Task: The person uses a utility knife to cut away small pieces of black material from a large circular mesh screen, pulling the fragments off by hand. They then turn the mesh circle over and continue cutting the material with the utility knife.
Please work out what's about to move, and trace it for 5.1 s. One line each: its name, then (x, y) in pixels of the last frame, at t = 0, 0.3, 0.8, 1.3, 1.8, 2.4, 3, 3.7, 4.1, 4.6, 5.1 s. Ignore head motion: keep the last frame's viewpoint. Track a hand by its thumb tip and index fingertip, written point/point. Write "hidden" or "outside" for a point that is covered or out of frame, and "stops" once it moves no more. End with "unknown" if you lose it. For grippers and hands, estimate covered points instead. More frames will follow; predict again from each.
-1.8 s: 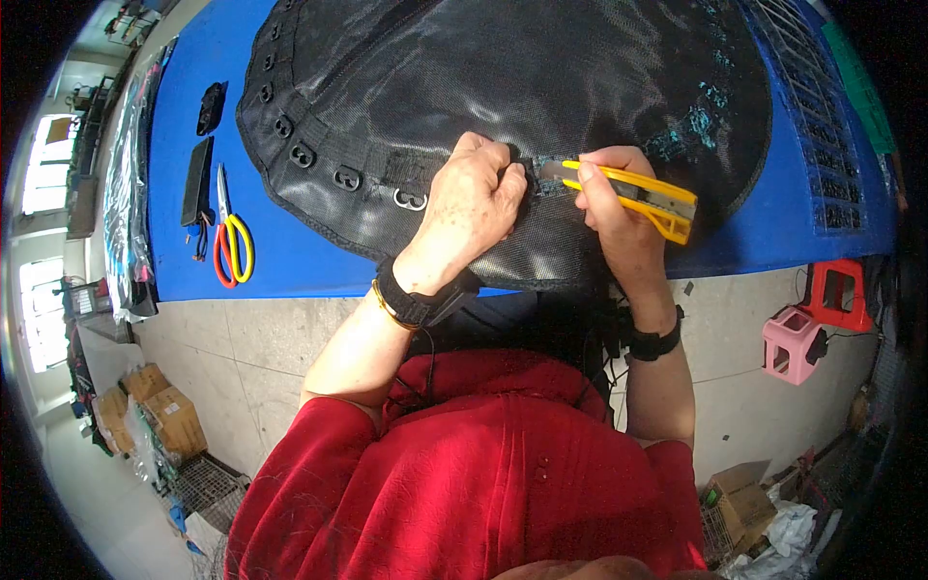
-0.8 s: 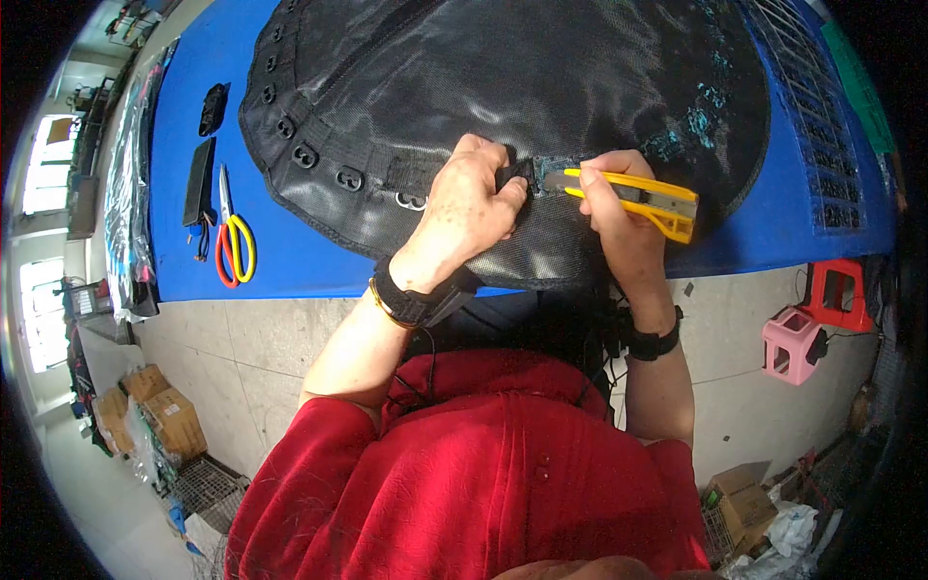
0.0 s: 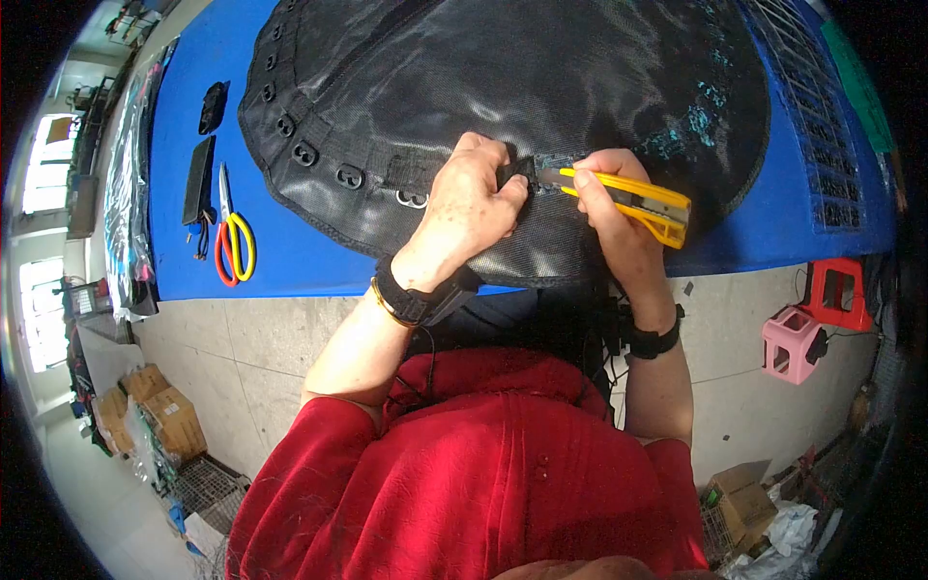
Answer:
right hand: (582, 177)/(586, 175) (583, 180)/(588, 180) (587, 181)/(591, 184) (580, 178)/(583, 170) (582, 178)/(586, 176) (590, 171)/(592, 166) (578, 169)/(580, 159) (584, 175)/(587, 178) (588, 169)/(590, 167) (574, 162)/(579, 150) (574, 166)/(578, 158)

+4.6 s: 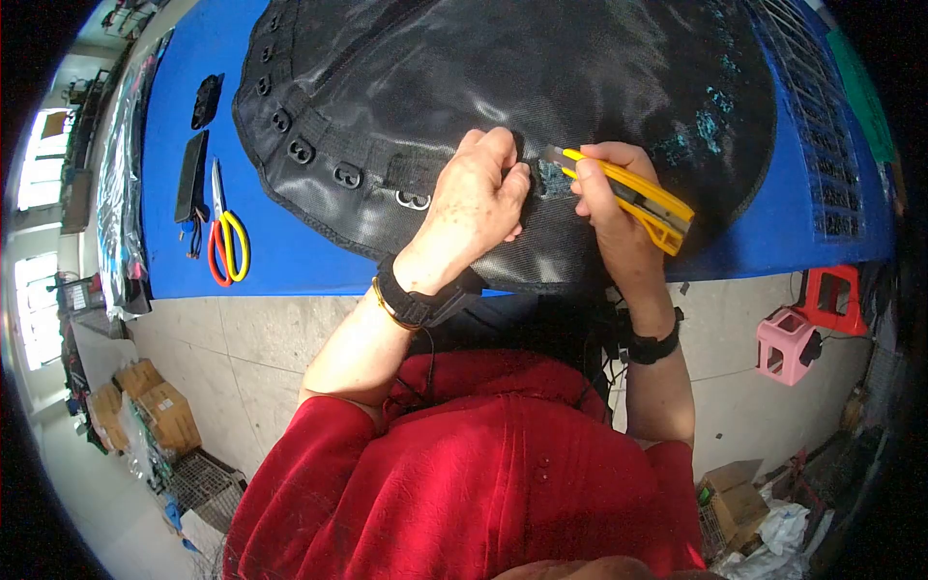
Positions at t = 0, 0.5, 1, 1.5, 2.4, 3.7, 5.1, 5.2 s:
yellow utility knife: (629, 194) (629, 199) (638, 203) (629, 198) (635, 203) (643, 197) (647, 218) (647, 218)
black webbing strip: (428, 170) (428, 170) (427, 171) (429, 170) (428, 174) (455, 178) (463, 203) (463, 203)
left hand: (529, 168)/(511, 172) (528, 168)/(511, 171) (521, 167)/(506, 169) (521, 169)/(505, 170) (523, 170)/(504, 172) (416, 179)/(386, 175) (414, 208)/(392, 210) (413, 205)/(389, 206)
right hand: (584, 168)/(589, 155) (583, 171)/(587, 163) (590, 177)/(593, 172) (582, 173)/(585, 160) (588, 179)/(591, 178) (607, 173)/(603, 169) (612, 194)/(610, 191) (613, 191)/(610, 189)

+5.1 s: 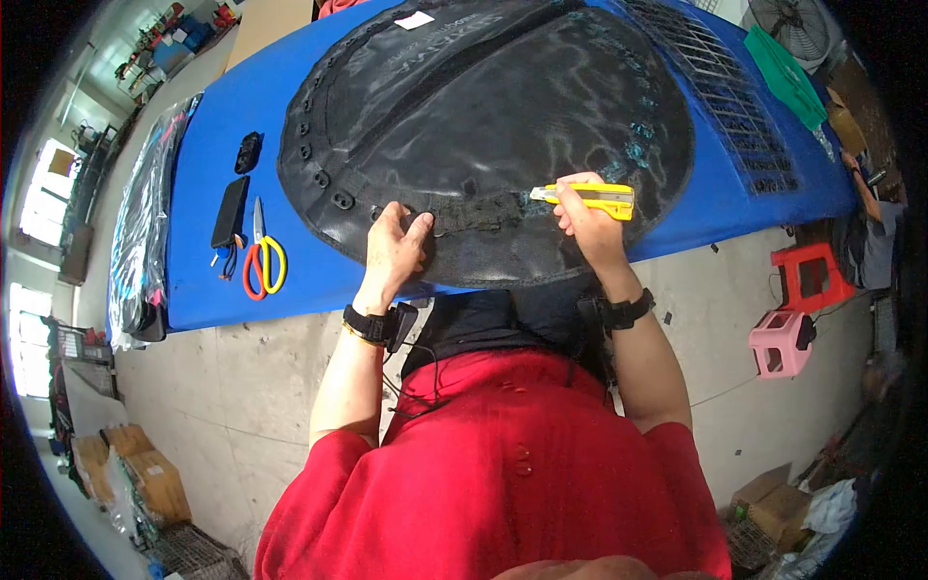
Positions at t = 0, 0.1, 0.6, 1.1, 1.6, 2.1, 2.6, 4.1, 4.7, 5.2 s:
black webbing strip: (464, 213) (464, 213) (458, 212) (456, 224) (459, 222) (452, 209) (464, 204) (443, 198) stops
left hand: (431, 216)/(414, 223) (430, 214)/(411, 220) (419, 207)/(405, 211) (429, 244)/(415, 238) (417, 228)/(406, 224) (411, 203)/(403, 199) (414, 199)/(400, 184) (504, 209)/(484, 201) (503, 208)/(484, 201) (514, 202)/(494, 196)
right hand: (561, 185)/(561, 187) (561, 183)/(560, 185) (558, 184)/(559, 185) (558, 186)/(560, 184) (544, 196)/(545, 193) (543, 195)/(544, 194) (558, 182)/(558, 181) (553, 203)/(554, 196) stops

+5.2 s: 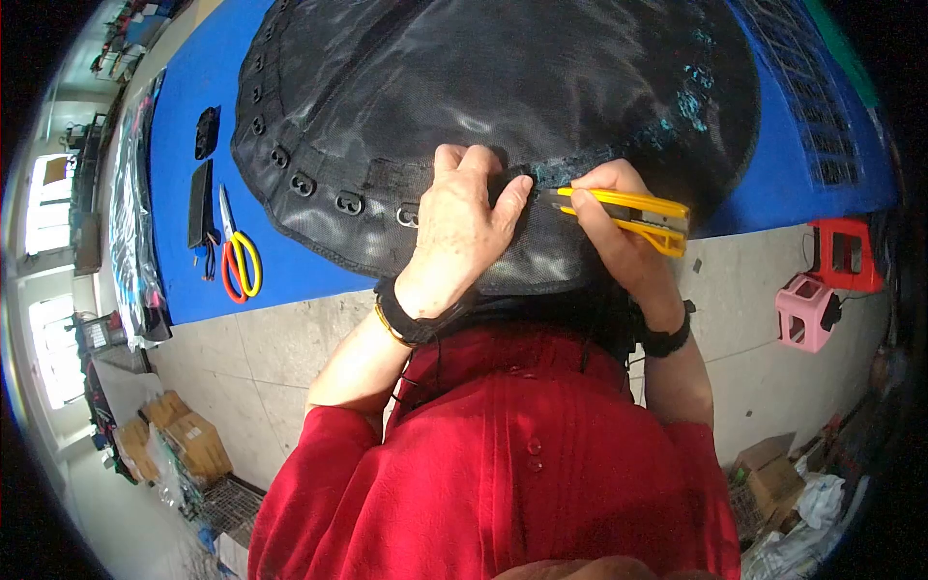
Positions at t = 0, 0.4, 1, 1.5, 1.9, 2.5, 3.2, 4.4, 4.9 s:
yellow utility knife: (624, 213) (625, 193) (615, 198) (624, 194) (612, 190) (610, 192) (618, 201) (622, 191) (622, 193)
right hand: (580, 198)/(584, 192) (582, 176)/(584, 165) (570, 181)/(574, 172) (578, 179)/(580, 168) (566, 173)/(569, 158) (566, 174)/(568, 164) (577, 184)/(580, 186) (568, 175)/(576, 179) (570, 176)/(575, 177)

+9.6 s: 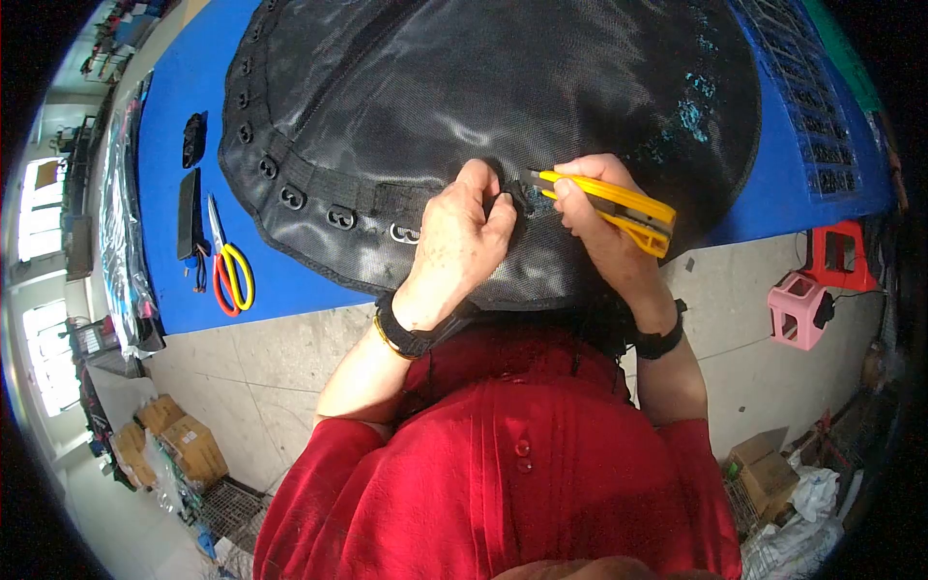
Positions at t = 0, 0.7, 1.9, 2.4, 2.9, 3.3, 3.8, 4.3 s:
yellow utility knife: (608, 206) (625, 212) (620, 222) (628, 217) (618, 219) stops
right hand: (564, 190)/(564, 179) (584, 191)/(582, 185) (575, 204)/(582, 205) (582, 201)/(585, 203) (577, 202)/(580, 204) (578, 203)/(584, 204) (580, 201)/(580, 196) (574, 207)/(576, 202)

